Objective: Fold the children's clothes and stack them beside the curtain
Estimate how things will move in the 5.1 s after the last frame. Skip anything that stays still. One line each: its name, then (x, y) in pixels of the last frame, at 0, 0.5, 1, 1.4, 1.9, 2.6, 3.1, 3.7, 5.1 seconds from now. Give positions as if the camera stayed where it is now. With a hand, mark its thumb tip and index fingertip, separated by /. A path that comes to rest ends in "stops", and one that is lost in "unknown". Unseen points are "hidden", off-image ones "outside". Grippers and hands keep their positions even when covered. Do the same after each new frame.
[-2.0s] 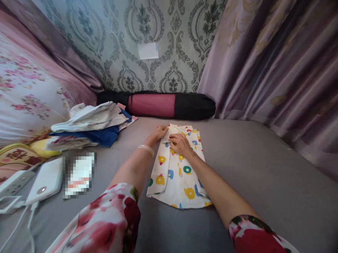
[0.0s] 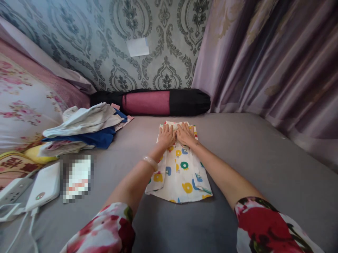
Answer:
left hand: (175, 132)/(171, 126) (174, 135)/(172, 130) (173, 131)/(169, 126) (171, 128)/(167, 124) (173, 132)/(168, 126) (172, 147)/(165, 138) (169, 155)/(163, 146) (172, 167)/(165, 154) (151, 182)/(150, 173)
right hand: (178, 131)/(178, 125) (177, 134)/(176, 129) (180, 130)/(181, 125) (179, 128)/(180, 124) (179, 130)/(180, 124) (182, 144)/(184, 136) (185, 152)/(186, 142) (183, 165)/(185, 152) (207, 182)/(204, 177)

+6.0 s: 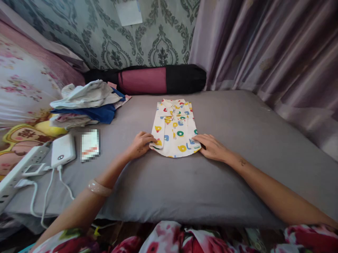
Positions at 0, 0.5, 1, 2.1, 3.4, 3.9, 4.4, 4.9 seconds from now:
white child's shirt with colorful letters: (175, 129) (176, 121) stops
left hand: (154, 144)/(159, 143) (154, 133)/(149, 141) (154, 133)/(150, 137) (173, 134)/(171, 126) (166, 136)/(164, 126) (164, 139)/(163, 128) (166, 140)/(168, 130) (167, 139)/(167, 140)
right hand: (200, 146)/(191, 140) (198, 134)/(200, 139) (199, 135)/(199, 136) (174, 138)/(172, 128) (182, 136)/(181, 125) (185, 138)/(183, 129) (185, 138)/(183, 129) (178, 142)/(174, 134)

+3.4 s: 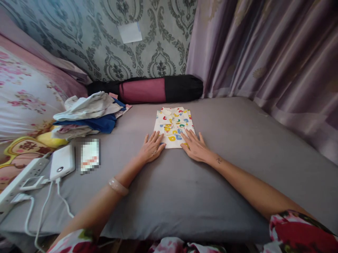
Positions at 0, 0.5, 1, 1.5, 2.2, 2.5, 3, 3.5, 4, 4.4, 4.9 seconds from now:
white child's shirt with colorful letters: (174, 129) (174, 129) (174, 129) (174, 127) (175, 127) (175, 129) (176, 140) (176, 132) (176, 128) stops
left hand: (165, 144)/(163, 134) (164, 147)/(163, 136) (166, 149)/(167, 139) (167, 147)/(166, 148) (151, 143)/(160, 139) (148, 148)/(161, 142) (150, 158)/(159, 156) (154, 130)/(155, 133) (156, 122)/(159, 122) (159, 122)/(158, 123) (157, 123)/(156, 122)
right hand: (182, 144)/(181, 133) (185, 146)/(183, 137) (184, 146)/(183, 137) (178, 151)/(174, 142) (200, 142)/(188, 137) (202, 144)/(190, 139) (210, 157)/(194, 153) (195, 128)/(194, 130) (192, 121)/(192, 121) stops

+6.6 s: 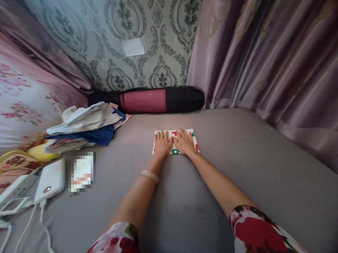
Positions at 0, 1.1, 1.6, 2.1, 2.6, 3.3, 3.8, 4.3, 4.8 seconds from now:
left hand: (171, 138)/(167, 132) (162, 140)/(160, 134) (174, 143)/(172, 135) (175, 144)/(173, 137) (159, 144)/(158, 138) (156, 142)/(156, 137) (155, 143)/(156, 138) (152, 144)/(155, 138) (148, 144)/(151, 137)
right hand: (175, 138)/(176, 131) (188, 139)/(189, 132) (178, 136)/(178, 130) (178, 138)/(178, 132) (183, 136)/(186, 130) (171, 137)/(173, 130) (171, 138)/(174, 131) unknown

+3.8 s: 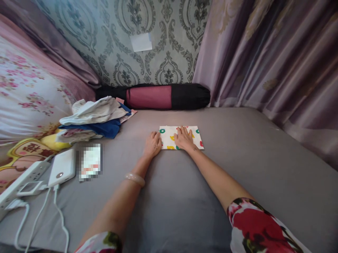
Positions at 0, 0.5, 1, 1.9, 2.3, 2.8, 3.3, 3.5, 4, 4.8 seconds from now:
left hand: (160, 138)/(161, 133) (157, 139)/(159, 133) (153, 139)/(156, 132) (151, 133)/(153, 131) (155, 134)/(156, 130) (163, 140)/(164, 133) (170, 142)/(166, 133) (171, 144)/(166, 133) (171, 144)/(165, 133) (168, 129)/(168, 131)

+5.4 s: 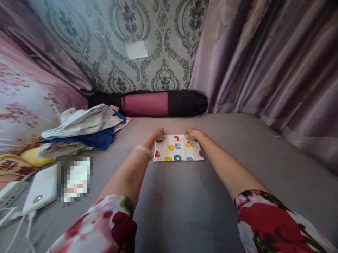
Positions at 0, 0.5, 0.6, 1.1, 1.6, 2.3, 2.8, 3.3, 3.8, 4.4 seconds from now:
white child's shirt with colorful letters: (177, 148) (178, 147) (178, 146) (179, 124) (178, 147) (178, 153) stops
left hand: (163, 139)/(165, 136) (163, 136)/(165, 132) (163, 135)/(164, 133) (158, 118)/(164, 116) (157, 151)/(166, 149) (156, 160)/(165, 158) (177, 148)/(176, 140) (176, 147)/(172, 140) (173, 146)/(165, 139) (163, 149)/(164, 142)
right hand: (187, 138)/(186, 135) (189, 136)/(186, 132) (191, 136)/(188, 135) (198, 122)/(192, 119) (199, 151)/(190, 149) (198, 161)/(189, 161) (178, 149)/(176, 140) (179, 148)/(179, 140) (184, 146)/(189, 139) (191, 150)/(189, 141)

